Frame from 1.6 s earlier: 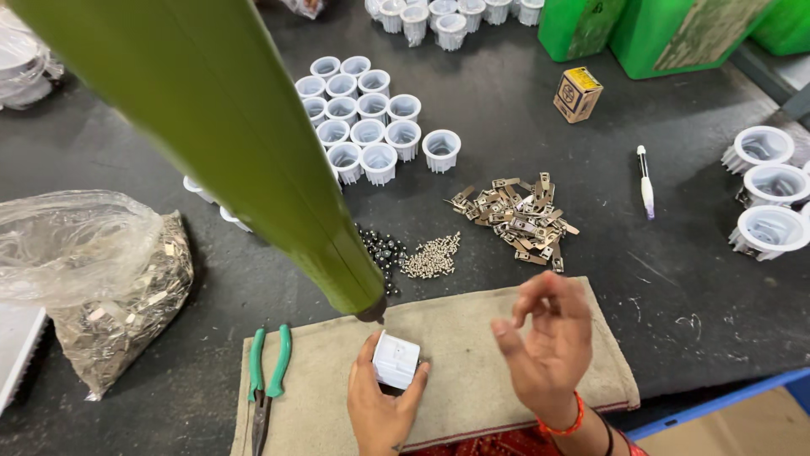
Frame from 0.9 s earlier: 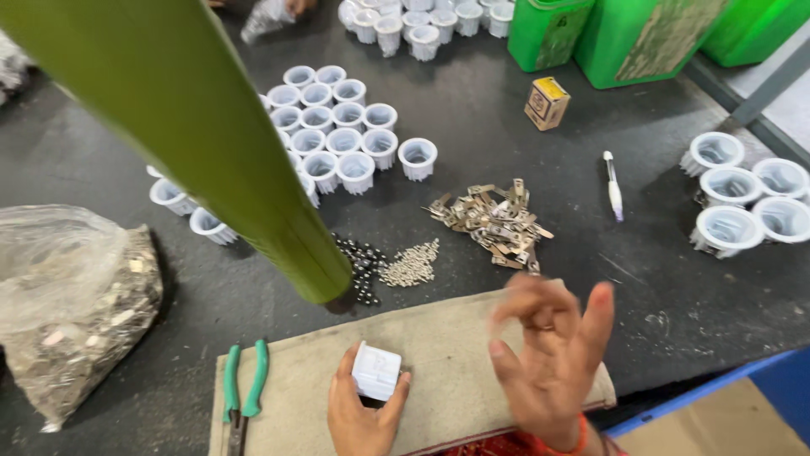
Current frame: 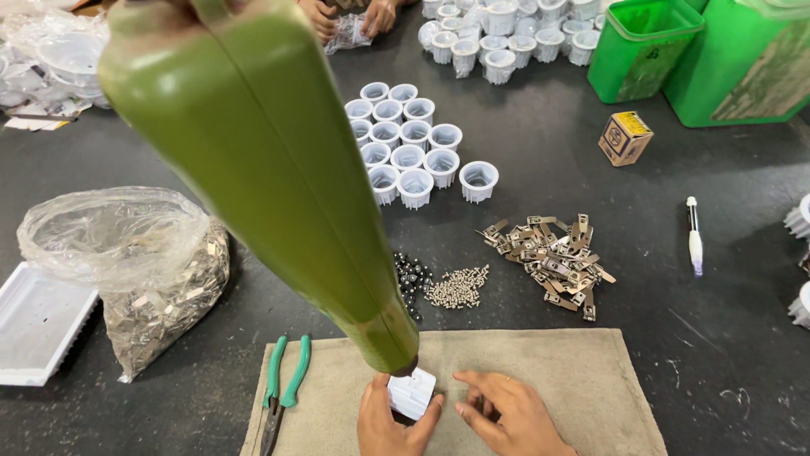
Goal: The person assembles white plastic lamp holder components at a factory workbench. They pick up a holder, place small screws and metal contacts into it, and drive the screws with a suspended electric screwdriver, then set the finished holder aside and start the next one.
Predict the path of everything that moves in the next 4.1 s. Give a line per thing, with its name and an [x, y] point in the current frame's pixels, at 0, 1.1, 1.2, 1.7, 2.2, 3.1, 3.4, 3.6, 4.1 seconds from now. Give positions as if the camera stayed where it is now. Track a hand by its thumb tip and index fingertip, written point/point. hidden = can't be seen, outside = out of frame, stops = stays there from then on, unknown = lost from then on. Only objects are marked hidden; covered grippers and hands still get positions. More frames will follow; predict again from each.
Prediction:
right hand: [464, 411]/[459, 375] [458, 394]/[463, 369] [456, 402]/[462, 376] [576, 175]/[650, 135] [579, 137]/[574, 113] [530, 276]/[532, 256] [533, 260]/[531, 250] [530, 246]/[540, 211] [460, 215]/[496, 185]

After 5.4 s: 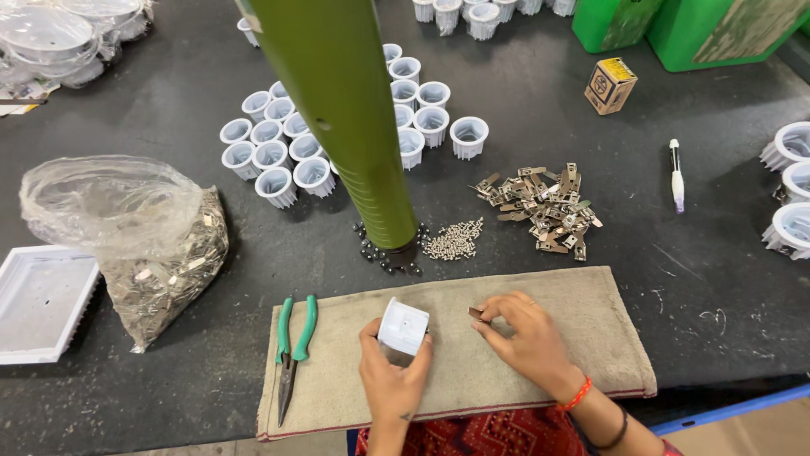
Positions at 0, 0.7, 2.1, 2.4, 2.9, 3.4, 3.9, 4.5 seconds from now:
white plastic lamp holder: [402, 328] [415, 338] [429, 332] stops
flat metal contact clip: [480, 314] [473, 316] [434, 327] [435, 329] stops
left hand: [427, 339]/[390, 322] [440, 340]/[398, 310] [453, 347]/[416, 303] [450, 346]/[419, 303] [447, 351]/[420, 308] [447, 351]/[424, 303] [448, 352]/[419, 309] [447, 353]/[417, 310]
right hand: [477, 326]/[489, 319] [486, 316]/[484, 298] [441, 344]/[435, 330] [447, 349]/[434, 332] [444, 354]/[436, 335] [447, 356]/[437, 338] [449, 357]/[436, 340] [441, 355]/[434, 337]

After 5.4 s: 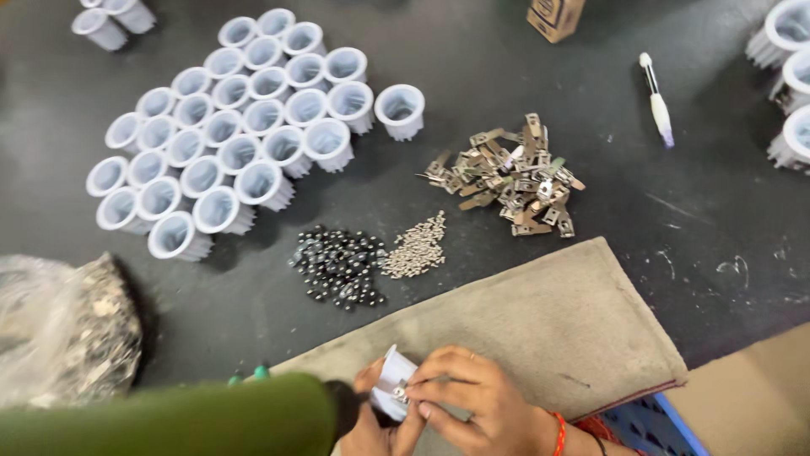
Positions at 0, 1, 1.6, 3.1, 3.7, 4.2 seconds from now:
white plastic lamp holder: [394, 385] [398, 365] [401, 352] [412, 363] stops
flat metal contact clip: [401, 391] [406, 372] [406, 357] [416, 367] [420, 361] hidden
small silver screw: hidden hidden hidden [462, 253] [419, 359] hidden
left hand: [419, 398]/[383, 363] [419, 372]/[378, 345] [419, 358]/[378, 331] [431, 370]/[390, 343] [438, 367]/[396, 337] [440, 366]/[399, 334]
right hand: [424, 409]/[416, 394] [431, 385]/[420, 373] [439, 247]/[436, 235] [470, 258]/[466, 252] [437, 363]/[425, 355] [434, 369]/[423, 361]

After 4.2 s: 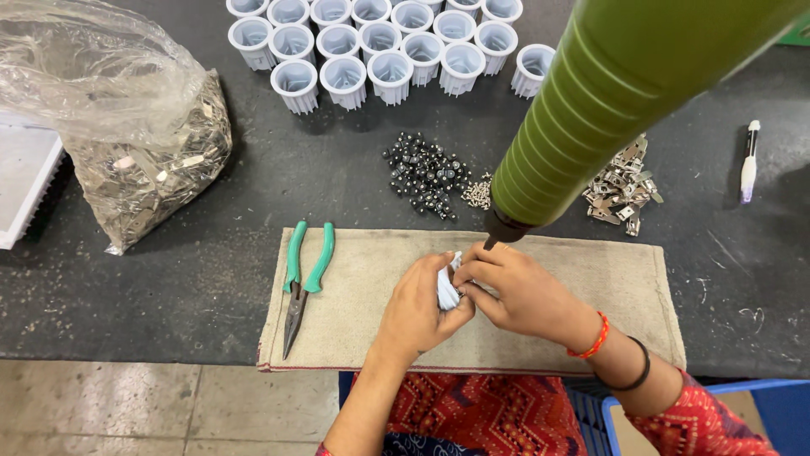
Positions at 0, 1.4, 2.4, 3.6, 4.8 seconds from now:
white plastic lamp holder: [449, 284] [458, 280] stops
green electric screwdriver: [620, 70] [620, 70] [676, 189] [645, 243] [609, 114]
left hand: [468, 297]/[449, 255] [476, 295]/[454, 251] [482, 288]/[454, 250] stops
right hand: [467, 294]/[462, 284] [474, 278]/[474, 270] [549, 218]/[572, 197] [544, 248]/[568, 226] [514, 219]/[523, 172]

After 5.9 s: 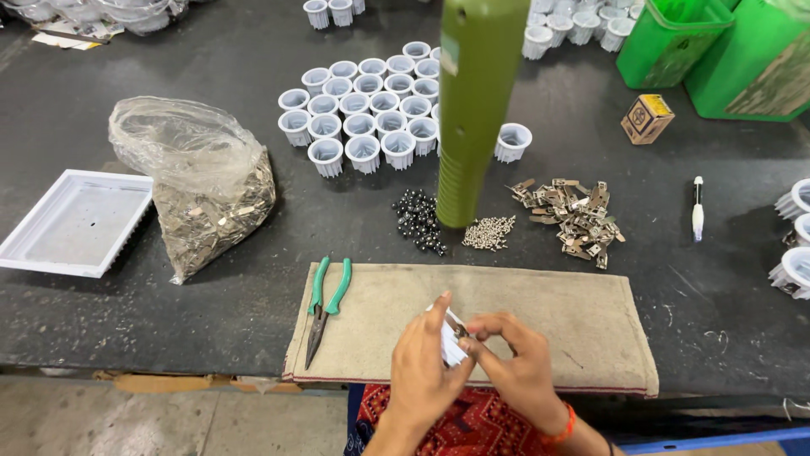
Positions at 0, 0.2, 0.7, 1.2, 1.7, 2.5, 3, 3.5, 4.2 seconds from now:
white plastic lamp holder: [453, 338] [451, 333] [459, 337] [456, 344] [450, 342] [443, 309] stops
green electric screwdriver: [475, 95] [475, 95] [475, 95] [475, 95] [475, 95] [513, 86] [570, 137] [544, 157] [577, 179]
flat metal contact clip: [458, 327] [457, 334] [460, 330] [463, 344] [458, 340] [446, 303] stops
left hand: [470, 351]/[445, 292] [472, 348]/[431, 298] [477, 363]/[443, 298] [470, 359]/[446, 307] [467, 361]/[444, 302] [462, 325]/[438, 282] [466, 326]/[441, 285] stops
right hand: [469, 346]/[475, 333] [486, 332]/[478, 317] [466, 364]/[476, 323] [471, 362]/[479, 343] [471, 352]/[476, 335] [480, 141]/[453, 115] [525, 210]/[493, 166] [580, 160]/[488, 129] [627, 187]/[524, 181]

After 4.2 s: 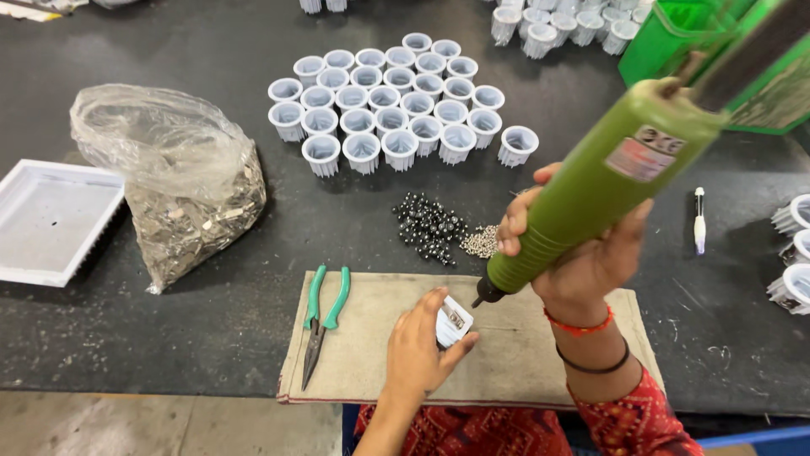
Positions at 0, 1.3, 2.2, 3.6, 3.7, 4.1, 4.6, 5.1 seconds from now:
green electric screwdriver: [592, 190] [619, 266] [608, 252] [581, 259] [583, 258] [571, 262] [559, 258] [561, 255]
right hand: [661, 208]/[544, 193] [687, 307]/[555, 263] [663, 292]/[544, 254] [607, 297]/[509, 260] [606, 298]/[507, 260] [600, 299]/[502, 260] [593, 297]/[499, 249] [601, 293]/[492, 256]

